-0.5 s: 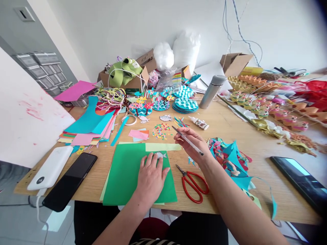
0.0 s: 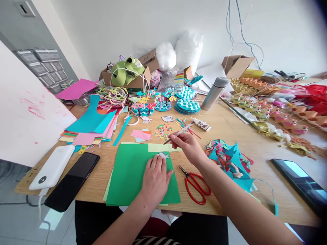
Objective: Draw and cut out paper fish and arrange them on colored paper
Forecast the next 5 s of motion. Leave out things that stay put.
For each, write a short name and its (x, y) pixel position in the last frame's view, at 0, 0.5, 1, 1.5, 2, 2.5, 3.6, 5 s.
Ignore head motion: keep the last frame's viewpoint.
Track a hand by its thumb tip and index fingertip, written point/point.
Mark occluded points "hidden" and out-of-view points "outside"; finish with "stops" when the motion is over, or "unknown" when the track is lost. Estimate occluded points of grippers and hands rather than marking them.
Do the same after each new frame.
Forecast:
clear pen with black tip: (178, 133) (178, 133) (176, 136) (167, 140) (169, 139) (175, 136) (165, 142) (165, 144)
right hand: (171, 135)/(169, 139) (170, 133)/(170, 136) (168, 136)/(167, 140) (161, 146)/(161, 148) (163, 143)/(163, 145) (168, 137)/(169, 140) (160, 148)/(160, 150) (162, 145)/(162, 148)

